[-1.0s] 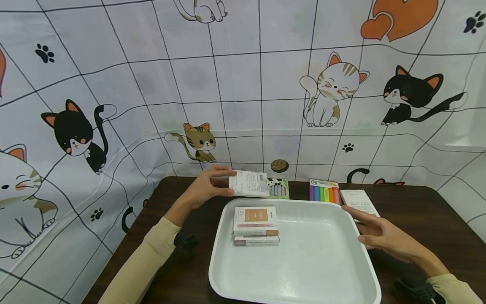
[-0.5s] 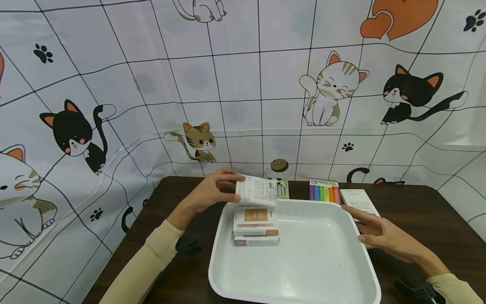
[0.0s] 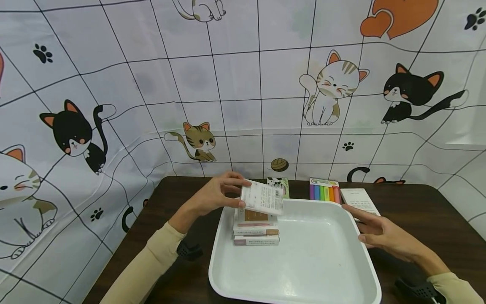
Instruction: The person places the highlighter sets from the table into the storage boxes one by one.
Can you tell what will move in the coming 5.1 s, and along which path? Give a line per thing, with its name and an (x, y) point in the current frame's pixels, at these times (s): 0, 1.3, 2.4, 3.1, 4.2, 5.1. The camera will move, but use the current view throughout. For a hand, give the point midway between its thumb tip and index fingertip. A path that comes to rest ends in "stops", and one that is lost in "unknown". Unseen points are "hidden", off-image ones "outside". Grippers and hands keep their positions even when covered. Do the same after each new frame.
white highlighter box with printed text: (262, 198) (271, 208) (282, 214) (288, 220) (294, 226) (303, 234)
left hand: (244, 195) (255, 203) (266, 208) (276, 214) (284, 213) (271, 197)

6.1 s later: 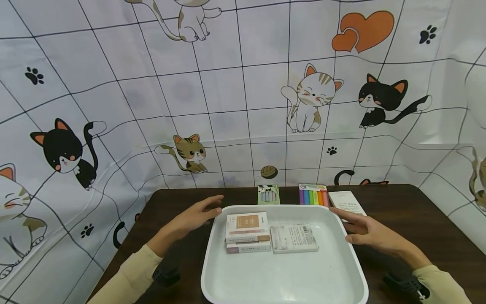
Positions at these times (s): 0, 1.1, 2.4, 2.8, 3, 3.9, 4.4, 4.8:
left hand: (220, 202) (218, 216) stops
right hand: (335, 220) (335, 220) (339, 215) (348, 208) (352, 205) (345, 206) (343, 209) (345, 211)

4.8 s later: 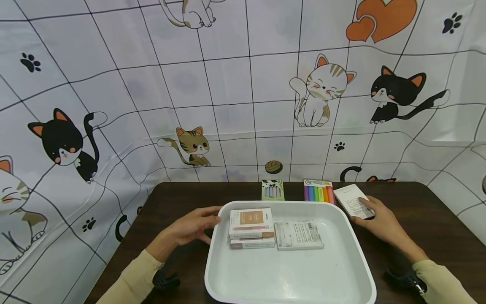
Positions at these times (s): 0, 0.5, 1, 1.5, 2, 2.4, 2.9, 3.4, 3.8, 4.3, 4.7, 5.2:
white highlighter box with barcode: (354, 202) (358, 203) (362, 205) (364, 204) (359, 201) (343, 209) (319, 231) (297, 264) (300, 275) stops
right hand: (352, 208) (356, 209) (359, 209) (365, 204) (364, 203) (352, 209) (326, 226) (301, 254) (302, 265) (304, 263) (315, 247) (328, 220)

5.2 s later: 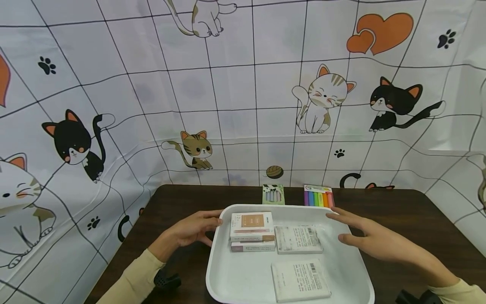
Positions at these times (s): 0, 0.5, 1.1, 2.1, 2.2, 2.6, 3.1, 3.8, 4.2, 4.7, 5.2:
clear pack of rainbow highlighters: (319, 198) (319, 198) (319, 198) (319, 197) (319, 197) (320, 197) (322, 198) (324, 198) (325, 197) (326, 196) (331, 191)
right hand: (328, 224) (344, 201) (341, 201) (323, 203) (324, 203) (324, 203) (324, 200) (329, 197) (330, 193) (333, 190) (340, 182)

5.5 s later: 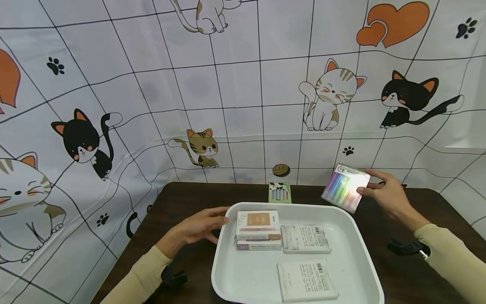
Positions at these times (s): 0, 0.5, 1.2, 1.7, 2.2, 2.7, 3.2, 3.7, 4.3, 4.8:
clear pack of rainbow highlighters: (345, 188) (354, 182) (338, 197) (326, 222) (322, 246) (325, 260) (329, 269) (334, 272) (336, 267) (336, 267)
right hand: (356, 178) (367, 175) (351, 184) (336, 204) (330, 223) (328, 234) (328, 240) (333, 246) (334, 239) (334, 224)

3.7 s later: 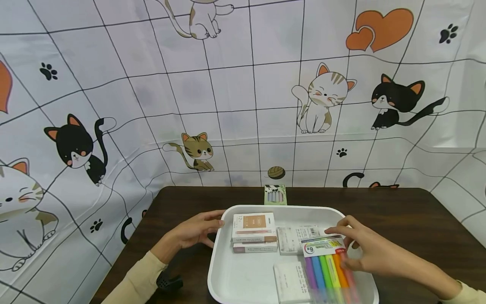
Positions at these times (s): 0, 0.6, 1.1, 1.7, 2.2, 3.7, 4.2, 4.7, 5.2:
right hand: (328, 246) (329, 239) (328, 224) (329, 210) (325, 196) (286, 182) (280, 187) (279, 189) (278, 193)

